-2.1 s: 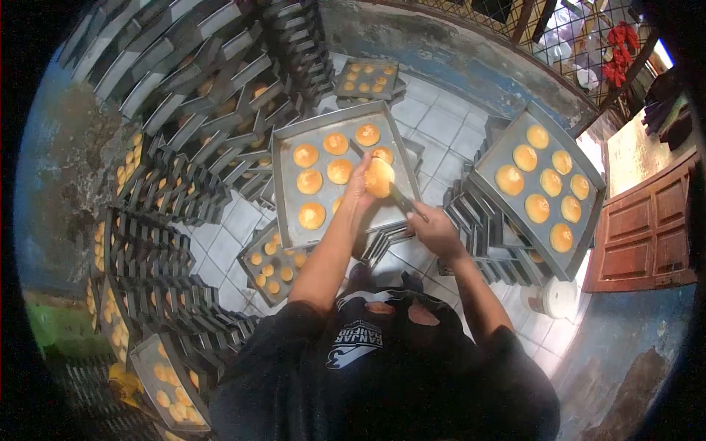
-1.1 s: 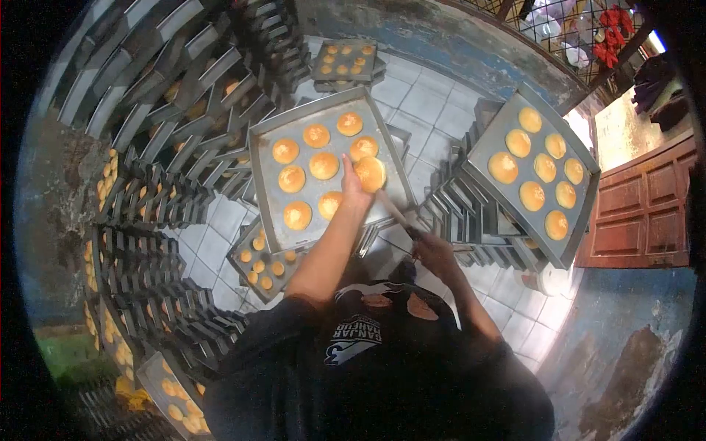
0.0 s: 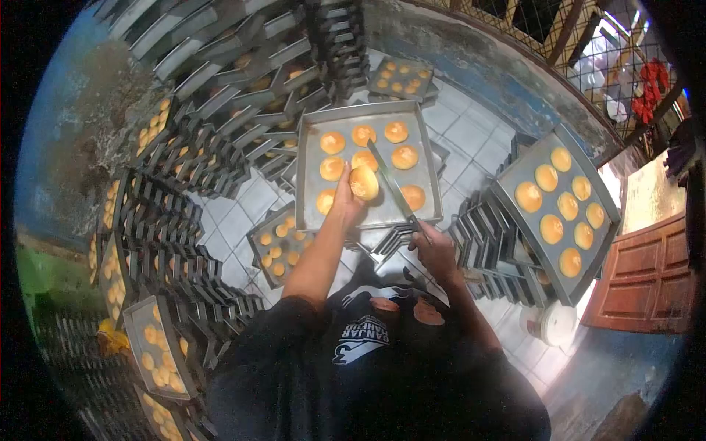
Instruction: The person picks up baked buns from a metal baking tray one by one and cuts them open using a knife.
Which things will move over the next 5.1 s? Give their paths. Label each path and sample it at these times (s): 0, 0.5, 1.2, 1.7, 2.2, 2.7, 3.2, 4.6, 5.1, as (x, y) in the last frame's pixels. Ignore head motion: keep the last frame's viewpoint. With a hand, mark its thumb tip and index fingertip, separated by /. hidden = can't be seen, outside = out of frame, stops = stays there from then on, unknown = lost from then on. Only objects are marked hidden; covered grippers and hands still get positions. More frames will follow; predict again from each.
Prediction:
long knife with black handle: (397, 191) (390, 193) (393, 181) (395, 184) (394, 175) (392, 178) (385, 185) (405, 229) (398, 213)
round golden bun: (364, 183) (364, 163) (365, 164) (371, 168) (383, 179) (382, 182) (373, 176) (369, 186) (372, 197)
left hand: (350, 162)/(365, 165) (347, 144)/(365, 149) (348, 144)/(366, 149) (356, 145)/(369, 147) (370, 149)/(385, 159) (365, 151)/(382, 160) (352, 149)/(370, 155) (346, 168)/(366, 172) (338, 193)/(322, 195)
right hand: (415, 235)/(412, 222) (411, 240)/(413, 222) (411, 238)/(416, 220) (417, 239)/(420, 220) (413, 226)/(413, 206) (411, 214)/(407, 203) (409, 221)/(406, 211) (427, 259)/(423, 257) (424, 255)/(419, 248)

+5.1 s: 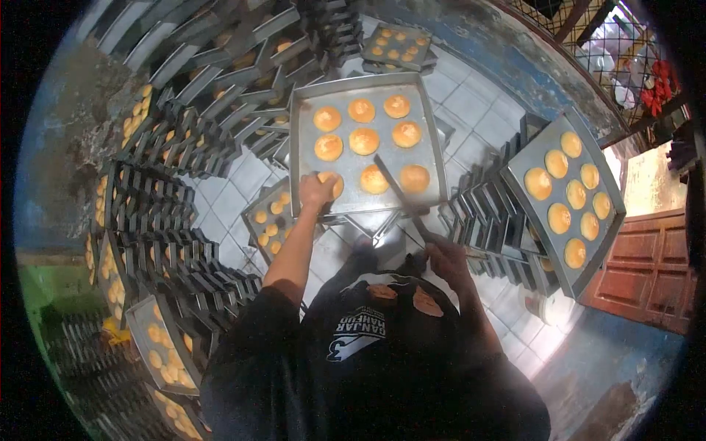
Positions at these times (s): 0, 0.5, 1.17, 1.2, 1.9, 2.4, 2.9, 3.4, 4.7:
long knife with black handle: (403, 201) (362, 179) (366, 171) (365, 175) (360, 174) (358, 190) (355, 205) (392, 231) (352, 170)
round golden bun: (329, 185) (326, 170) (342, 160) (337, 160) (357, 179) (340, 177) (325, 176) (323, 190) (313, 189)
left hand: (336, 176)/(318, 178) (305, 157)/(323, 151) (321, 137)/(338, 137) (318, 137)/(335, 136) (346, 150)/(355, 153) (329, 149)/(339, 152) (308, 153)/(325, 154) (308, 165)/(320, 170) (300, 133)/(319, 128)
right hand: (431, 246)/(426, 237) (391, 226)/(390, 207) (400, 219)/(399, 198) (402, 223)/(400, 202) (383, 206)/(379, 193) (388, 223)/(384, 207) (377, 232)/(372, 215) (424, 256)/(417, 251) (387, 218)/(387, 195)

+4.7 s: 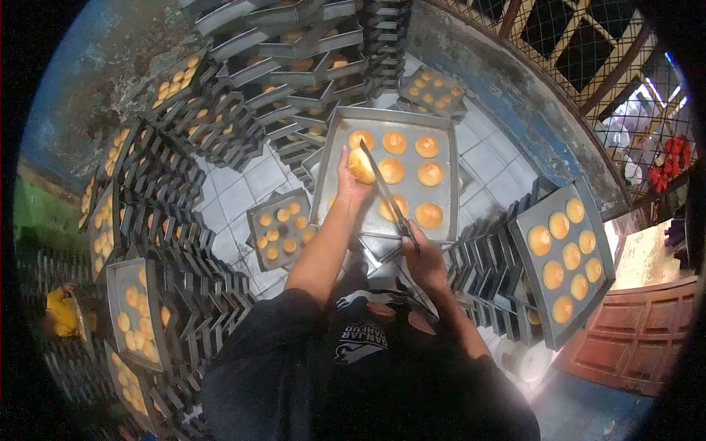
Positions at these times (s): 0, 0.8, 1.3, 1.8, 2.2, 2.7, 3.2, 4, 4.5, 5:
long knife with black handle: (386, 191) (386, 205) (381, 204) (379, 202) (374, 208) (400, 228) (411, 212) (395, 176) (397, 186) (395, 182)
round golden bun: (361, 166) (360, 175) (362, 182) (366, 182) (353, 177) (350, 174) stops
round golden bun: (361, 141) (361, 141) (361, 141) (361, 141) (361, 141) (361, 141) (368, 144) (366, 148) (371, 154) (381, 168)
left hand: (343, 146)/(360, 147) (355, 152)/(364, 157) (352, 155)/(362, 162) (354, 158)/(365, 164) (338, 156)/(354, 163) (339, 150)/(344, 163) (377, 141)/(363, 134) (347, 130)/(366, 129) (353, 131)/(369, 138) (372, 144)/(380, 150)
right hand: (407, 240)/(411, 220) (411, 246)/(410, 225) (405, 247)/(405, 230) (396, 232)/(396, 216) (385, 228)/(383, 213) (424, 266)/(416, 254) (423, 254)/(420, 243) (413, 224)/(417, 205) (415, 234)/(416, 214) (408, 228)/(409, 210)

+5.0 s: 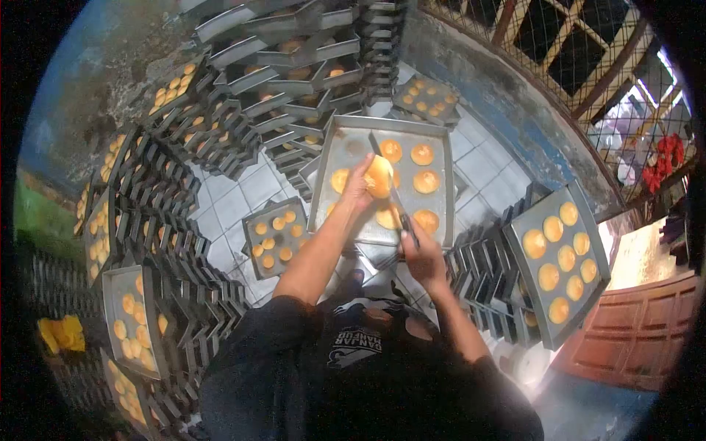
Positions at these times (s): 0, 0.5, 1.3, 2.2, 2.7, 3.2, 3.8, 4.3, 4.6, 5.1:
long knife with black handle: (394, 190) (399, 189) (387, 204) (368, 178) (319, 264) (260, 289) (200, 289) (177, 294) (190, 286) (191, 292)
round golden bun: (378, 176) (393, 189) (378, 191) (349, 150) stops
round golden bun: (136, 348) (136, 348) (136, 348) (136, 348) (136, 348) (136, 348) (136, 348) (130, 324) (126, 283) (126, 283)
round golden bun: (140, 313) (140, 313) (140, 313) (140, 313) (140, 313) (140, 313) (140, 313) (140, 313) (140, 313) (126, 309)
left hand: (370, 153)/(378, 158) (390, 167)/(395, 172) (365, 170)/(380, 176) (319, 145)/(304, 139) (213, 324)/(201, 330) (132, 330)/(132, 333) (125, 304)/(118, 309) (121, 335)/(128, 335) (127, 330)/(126, 329) (126, 313)/(118, 317)
right hand: (406, 235)/(408, 217) (409, 227)/(408, 208) (401, 238)/(398, 221) (393, 212)/(388, 204) (368, 290)/(360, 282) (300, 314)/(293, 301) (222, 320)/(224, 310) (198, 318)/(199, 307) (210, 317)/(212, 303) (212, 323)/(214, 311)

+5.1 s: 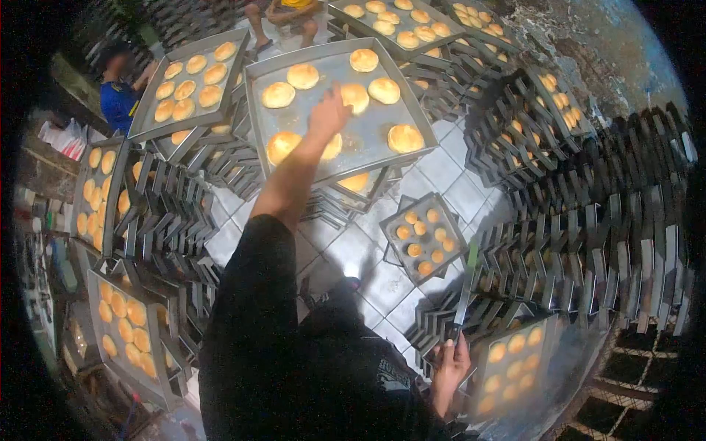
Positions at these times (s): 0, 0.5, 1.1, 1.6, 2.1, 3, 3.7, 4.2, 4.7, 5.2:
long knife with black handle: (466, 292) (463, 290) (453, 282) (453, 275) (454, 274) (450, 323) (491, 435) (516, 426) (531, 381) (524, 435)
round golden bun: (302, 76) (302, 76) (302, 76) (303, 75) (271, 86) stops
round golden bun: (278, 95) (278, 95) (283, 99) (283, 115) stops
round golden bun: (353, 98) (343, 79) (343, 79) (343, 79) (348, 78) (322, 71) stops
left hand: (356, 108)/(339, 85) (329, 115)/(329, 109) (284, 90)/(278, 81) (324, 93)/(324, 90) (344, 83)/(344, 78) (322, 131)/(312, 120) (508, 397)/(510, 389) (465, 231)/(451, 200) (423, 210)/(411, 189) (527, 380)/(530, 375)
right hand: (449, 342)/(454, 330) (448, 337)/(453, 325) (441, 331)/(446, 320) (442, 326)/(447, 315) (444, 319)/(449, 308) (446, 339)/(453, 327) outside outside (510, 407)/(511, 402) outside

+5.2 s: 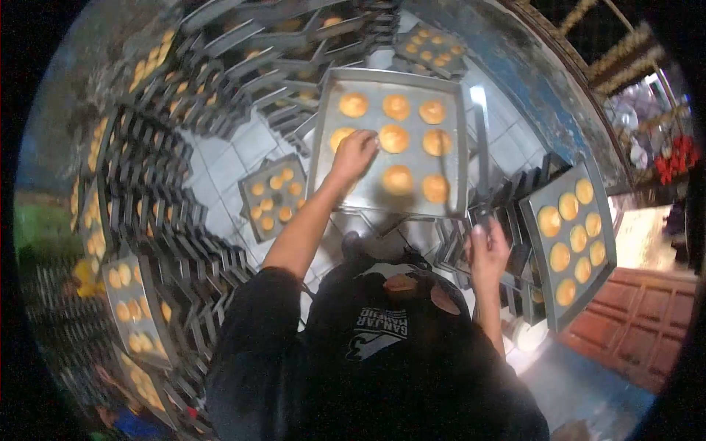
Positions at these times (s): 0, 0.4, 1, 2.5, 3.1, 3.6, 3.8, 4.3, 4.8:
long knife with black handle: (482, 165) (514, 203) (475, 164) (521, 203) (509, 203) (462, 153) (451, 151) (456, 161) (461, 167)
round golden bun: (436, 189) (436, 189) (436, 189) (445, 203) (437, 201) stops
round golden bun: (394, 139) (394, 140) (389, 132) (379, 130) stops
round golden bun: (437, 143) (437, 143) (437, 143) (437, 143) (444, 145) (422, 123) (419, 116) (425, 121) (429, 125)
left hand: (377, 145)/(375, 136) (403, 141)/(381, 133) (389, 130)/(381, 122) (456, 202)/(454, 187) (453, 145)/(436, 137) (399, 100)/(420, 106) (397, 92)/(417, 99) (408, 96)/(422, 100) (411, 99)/(424, 103)
right hand: (476, 228)/(478, 215) (502, 263)/(501, 257) (477, 219)/(474, 207) (509, 262)/(509, 253) (507, 259)/(504, 251) (474, 211)/(478, 188) (466, 211)/(471, 188) (467, 223)/(475, 201) (472, 231)/(478, 209)

